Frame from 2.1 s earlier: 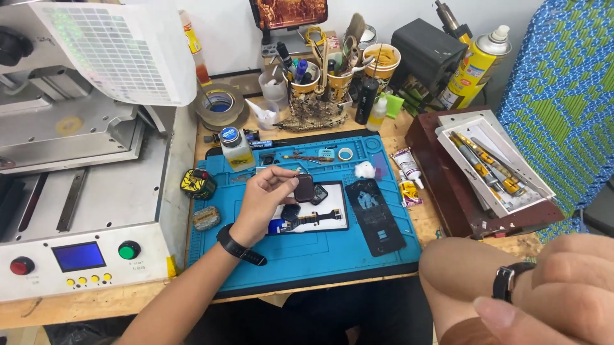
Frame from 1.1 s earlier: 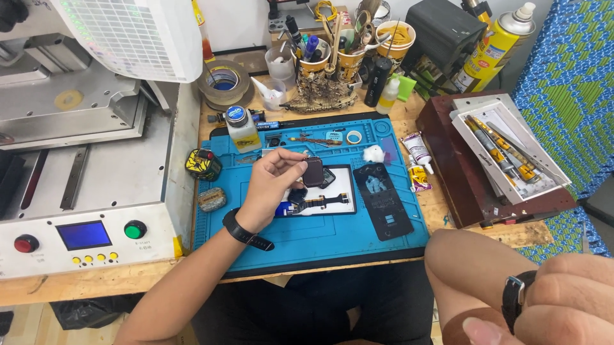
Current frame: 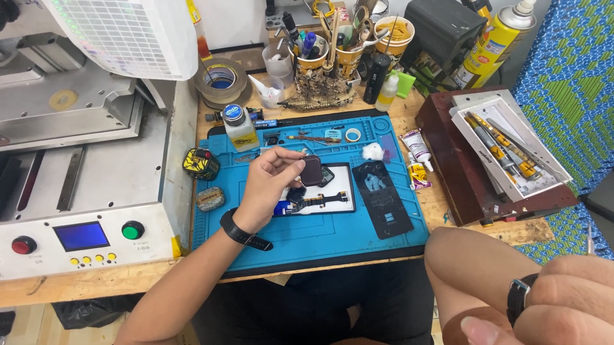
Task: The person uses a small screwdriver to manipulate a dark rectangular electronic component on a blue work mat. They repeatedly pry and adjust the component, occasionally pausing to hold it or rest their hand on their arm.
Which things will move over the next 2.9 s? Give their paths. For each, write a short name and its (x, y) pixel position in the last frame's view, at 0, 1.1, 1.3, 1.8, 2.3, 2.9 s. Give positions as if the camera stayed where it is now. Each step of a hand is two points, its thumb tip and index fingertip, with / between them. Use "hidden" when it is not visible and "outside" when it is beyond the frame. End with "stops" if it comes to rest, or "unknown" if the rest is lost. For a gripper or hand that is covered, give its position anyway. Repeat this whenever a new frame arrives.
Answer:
small screwdriver with orange and black handle: (591, 245) (595, 251) (595, 250) (584, 256) stops
right hand: (477, 331)/(532, 334) (489, 334)/(545, 335) (489, 338)/(547, 338) (489, 340)/(549, 340) (497, 343)/(559, 341) outside/(565, 341)

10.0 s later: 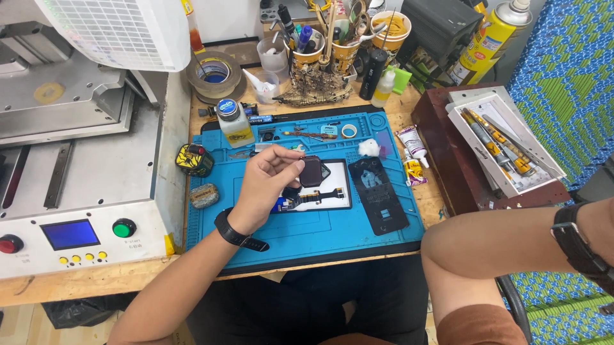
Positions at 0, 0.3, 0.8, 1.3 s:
small screwdriver with orange and black handle: hidden hidden (392, 55) (374, 69)

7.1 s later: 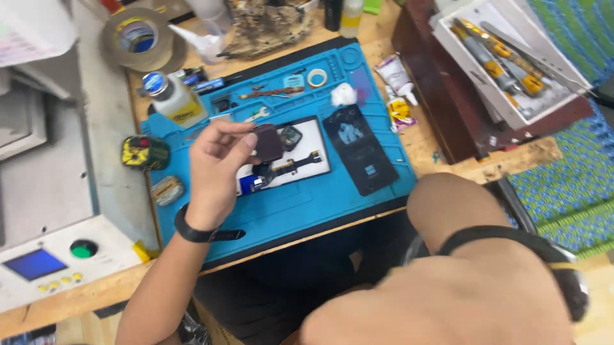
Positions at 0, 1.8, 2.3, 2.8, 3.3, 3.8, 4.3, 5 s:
dark rectangular smartwatch component: (268, 144) (250, 154) (252, 151) (263, 147) (261, 140) (259, 151) (264, 155) (269, 151)
small screwdriver with orange and black handle: hidden hidden hidden hidden (245, 267) (430, 198) (425, 204) (395, 173)
left hand: (253, 138)/(253, 129) (240, 149)/(237, 142) (240, 146)/(239, 139) (249, 139)/(249, 129) (250, 140)/(248, 133) (246, 143)/(246, 138) (251, 147)/(250, 141) (254, 144)/(254, 135)

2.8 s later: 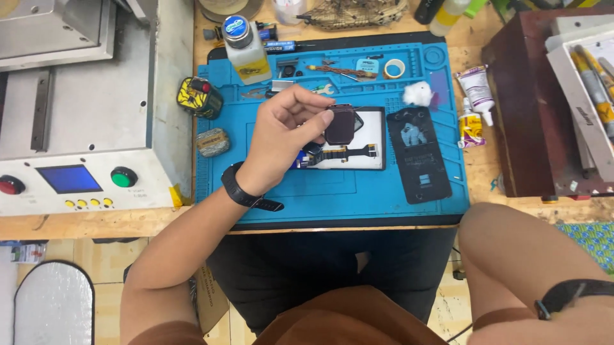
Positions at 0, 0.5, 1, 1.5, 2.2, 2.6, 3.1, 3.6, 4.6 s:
small screwdriver with orange and black handle: hidden (350, 252) (526, 229) (491, 230) (471, 190) (456, 188) (463, 189) (446, 139) (394, 188)
left hand: (329, 114)/(330, 103) (328, 114)/(327, 107) (325, 117)/(326, 112) (328, 122)/(328, 116) (330, 120)/(331, 110) (330, 121)/(333, 110) (331, 122)/(334, 104) (329, 128)/(328, 87) (327, 140)/(327, 100)

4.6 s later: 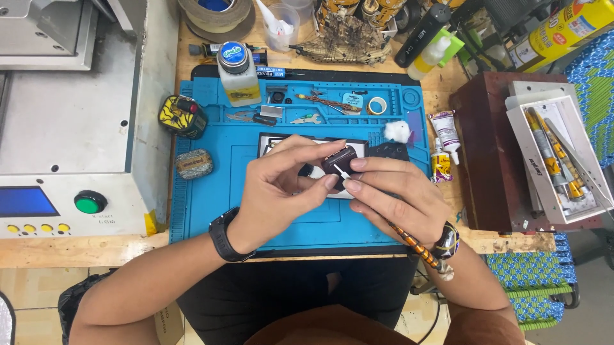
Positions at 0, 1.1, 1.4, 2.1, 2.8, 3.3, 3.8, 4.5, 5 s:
dark rectangular smartwatch component: (340, 165) (341, 166) (342, 170) (349, 185) (345, 185) stops
small screwdriver with orange and black handle: (401, 233) (403, 234) (414, 235) (422, 200) (406, 211) (402, 215) (402, 218) (402, 228) (402, 229)
left hand: (333, 180)/(337, 142) (335, 181)/(340, 146) (335, 180)/(341, 148) (338, 185)/(350, 162) (339, 188)/(348, 167) (338, 186)/(348, 168) (338, 188)/(347, 169) (343, 196)/(350, 175) (342, 194)/(350, 175)
right hand: (354, 199)/(347, 190) (356, 197)/(348, 190) (369, 202)/(360, 190) (369, 181)/(419, 174) (359, 187)/(399, 203) (357, 186)/(395, 207) (359, 187)/(396, 207) (358, 198)/(394, 220) (359, 197)/(391, 220)

